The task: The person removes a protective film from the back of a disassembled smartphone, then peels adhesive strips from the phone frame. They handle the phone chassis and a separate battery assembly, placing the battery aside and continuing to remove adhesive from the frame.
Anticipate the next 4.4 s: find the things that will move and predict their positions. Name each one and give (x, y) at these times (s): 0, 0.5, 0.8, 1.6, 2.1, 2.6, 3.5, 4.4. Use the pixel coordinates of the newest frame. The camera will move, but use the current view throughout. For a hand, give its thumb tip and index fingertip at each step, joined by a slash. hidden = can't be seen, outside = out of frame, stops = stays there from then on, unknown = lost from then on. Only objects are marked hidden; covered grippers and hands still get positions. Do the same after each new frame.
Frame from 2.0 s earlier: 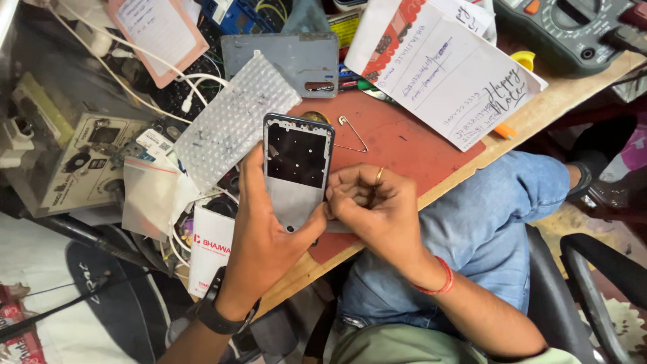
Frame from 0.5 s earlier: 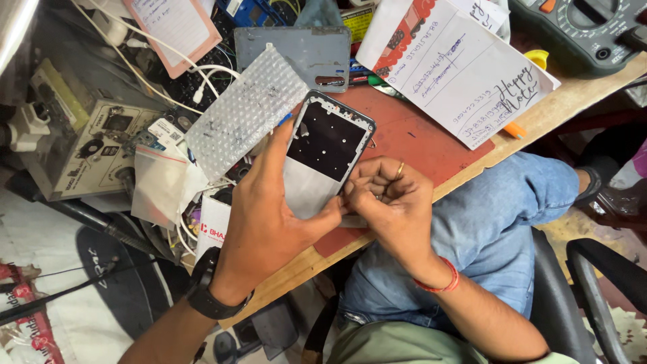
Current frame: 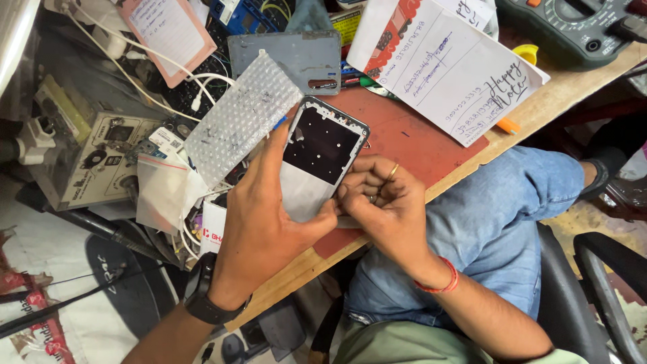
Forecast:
phone chassis with battery: (318, 162) (327, 166) (323, 168) (322, 174) (330, 177) (347, 176) (237, 208) (215, 240)
dark phone frame: (320, 164) (329, 168) (325, 170) (324, 177) (332, 179) (349, 178) (240, 210) (218, 241)
left hand: (329, 206)/(284, 114) (341, 213)/(293, 127) (336, 216)/(291, 130) (334, 220)/(292, 133) (342, 223)/(304, 134) (356, 226)/(319, 132) (259, 245)/(207, 175) (232, 269)/(187, 200)
right hand: (349, 192)/(343, 167) (356, 194)/(355, 174) (354, 199)/(352, 179) (359, 196)/(350, 185) (360, 205)/(355, 183) (370, 205)/(369, 185) (363, 192)/(360, 175) outside

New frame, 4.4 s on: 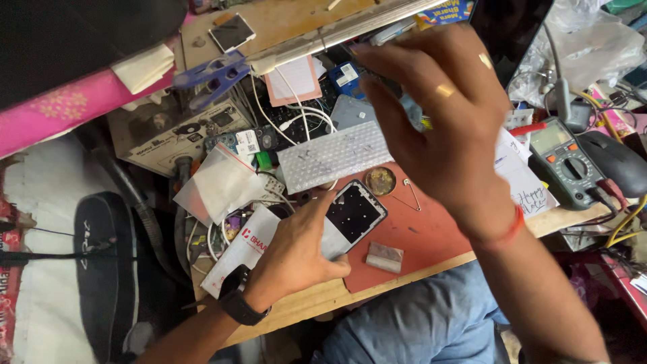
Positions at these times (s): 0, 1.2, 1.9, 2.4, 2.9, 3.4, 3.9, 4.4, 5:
phone chassis with battery: (343, 224) (364, 214) (370, 213) (383, 215) (389, 213) (393, 217) (379, 206) (373, 208) (387, 211)
dark phone frame: (345, 226) (366, 216) (372, 215) (385, 217) (391, 215) (395, 219) (380, 207) (374, 209) (385, 215)
left hand: (345, 257)/(334, 182) (369, 248)/(365, 165) (373, 251)/(368, 172) (382, 255)/(381, 172) (387, 251)/(383, 171) (392, 257)/(390, 176) (378, 241)/(371, 173) (373, 239)/(367, 181) (386, 244)/(384, 170)
right hand: (379, 79)/(378, 61) (408, 242)/(416, 239) (408, 242)/(417, 240) (422, 248)/(429, 245) (421, 242)/(432, 238) (427, 234)/(432, 236) (445, 220)/(448, 217) (420, 208)/(416, 193) (430, 214)/(428, 201)

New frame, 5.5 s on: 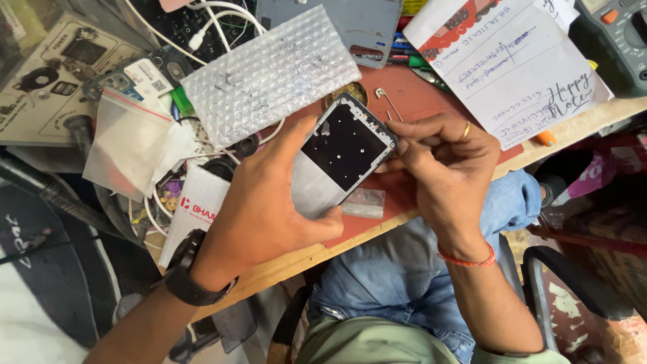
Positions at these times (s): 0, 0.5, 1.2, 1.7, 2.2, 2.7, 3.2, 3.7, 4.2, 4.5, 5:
phone chassis with battery: (332, 162) (328, 159) (316, 184) (321, 202) (316, 197) (314, 200) (316, 205) (309, 203) (311, 197) (312, 193) (316, 193)
dark phone frame: (334, 164) (330, 161) (317, 186) (324, 204) (319, 199) (318, 202) (319, 207) (310, 205) (313, 199) (313, 195) (317, 194)
left hand: (337, 210)/(317, 115) (331, 207)/(323, 129) (310, 239)/(318, 136) (310, 245)/(331, 155) (302, 229)/(334, 149) (297, 229)/(338, 164) (296, 232)/(336, 161) (289, 221)/(325, 153) (293, 217)/(327, 156) (292, 213)/(325, 154) (293, 213)/(330, 152)
right hand: (402, 139)/(397, 128) (396, 134)/(389, 128) (385, 139)/(363, 119) (389, 163)/(377, 157) (386, 164)/(374, 158) (383, 170)/(370, 160) (376, 182)/(362, 163) (347, 172)/(360, 152) (350, 169)/(354, 145) (350, 167)/(354, 138) (345, 161)/(350, 135)

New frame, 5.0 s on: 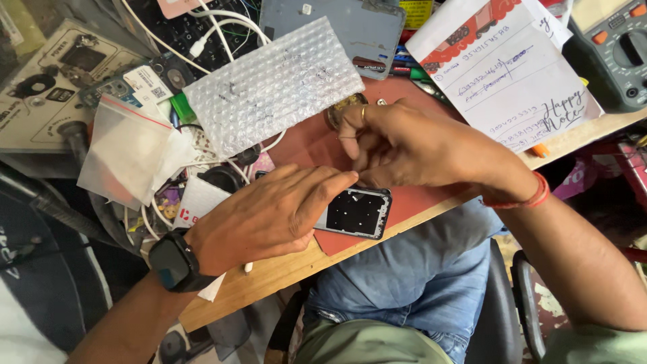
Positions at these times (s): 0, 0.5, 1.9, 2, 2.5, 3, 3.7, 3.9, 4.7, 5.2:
phone chassis with battery: (332, 209) (331, 194) (302, 160) (301, 155) (257, 147) (249, 146) (240, 78) (236, 89) (242, 85) (242, 85)
dark phone frame: (334, 211) (333, 196) (342, 189) (343, 190) (352, 188) (350, 191) (351, 192) (348, 191) (345, 189) (344, 180)
left hand: (307, 228)/(347, 171) (311, 236)/(343, 157) (288, 176)/(317, 125) (283, 174)/(315, 126) (222, 159)/(290, 131) (229, 190)/(273, 125) (226, 100)/(248, 41) (224, 113)/(234, 52) (239, 145)/(216, 104) (309, 174)/(316, 157)
right hand: (361, 179)/(367, 155) (379, 144)/(365, 133) (404, 160)/(394, 134) (405, 161)/(398, 135) (417, 161)/(413, 136) (416, 166)/(410, 140) (417, 168)/(410, 141) (415, 168)/(408, 139) (412, 163)/(410, 137) (409, 155)/(408, 126)

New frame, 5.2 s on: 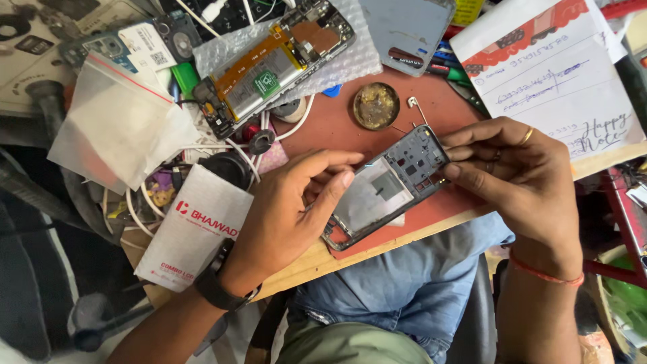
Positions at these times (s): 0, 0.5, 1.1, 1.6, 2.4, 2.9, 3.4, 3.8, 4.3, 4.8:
dark phone frame: (382, 188) (377, 192) (367, 198) (364, 199) (364, 178) (368, 180) stops
right hand: (456, 167)/(458, 135) (452, 166)/(453, 135) (395, 212)/(380, 188) (400, 209)/(386, 192) (404, 207)/(409, 196) (404, 205)/(400, 187) (409, 212)/(401, 193) stops

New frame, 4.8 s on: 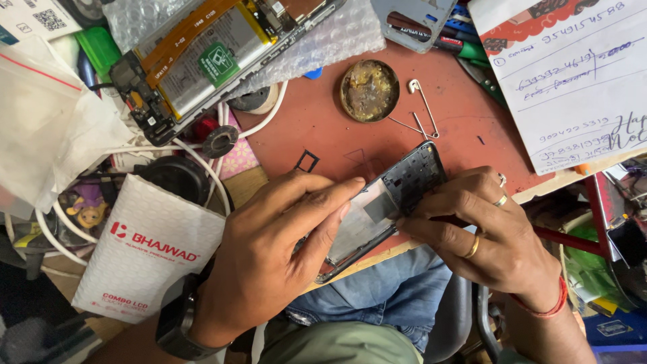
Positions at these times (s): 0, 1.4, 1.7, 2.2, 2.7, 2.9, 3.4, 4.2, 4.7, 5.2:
dark phone frame: (367, 212) (383, 203) (379, 203) (374, 215) (369, 235) (368, 236) (360, 246) (313, 178) (307, 168) (306, 165)
left hand: (340, 212)/(356, 178) (344, 219)/(362, 181) (346, 212)/(360, 175) (339, 197)/(352, 173) (337, 205)/(346, 187) (335, 206)/(344, 189) (335, 210)/(340, 196) (320, 232)/(306, 146) (335, 211)/(350, 180) (333, 204)/(348, 171)
right hand: (415, 240)/(406, 223) (419, 214)/(421, 203) (417, 212)/(420, 199) (378, 195)/(383, 169) (393, 206)/(374, 179) (389, 211)/(375, 181) (390, 205)/(372, 178) (389, 162)/(397, 157) (362, 187)/(371, 176) (359, 187)/(368, 178)

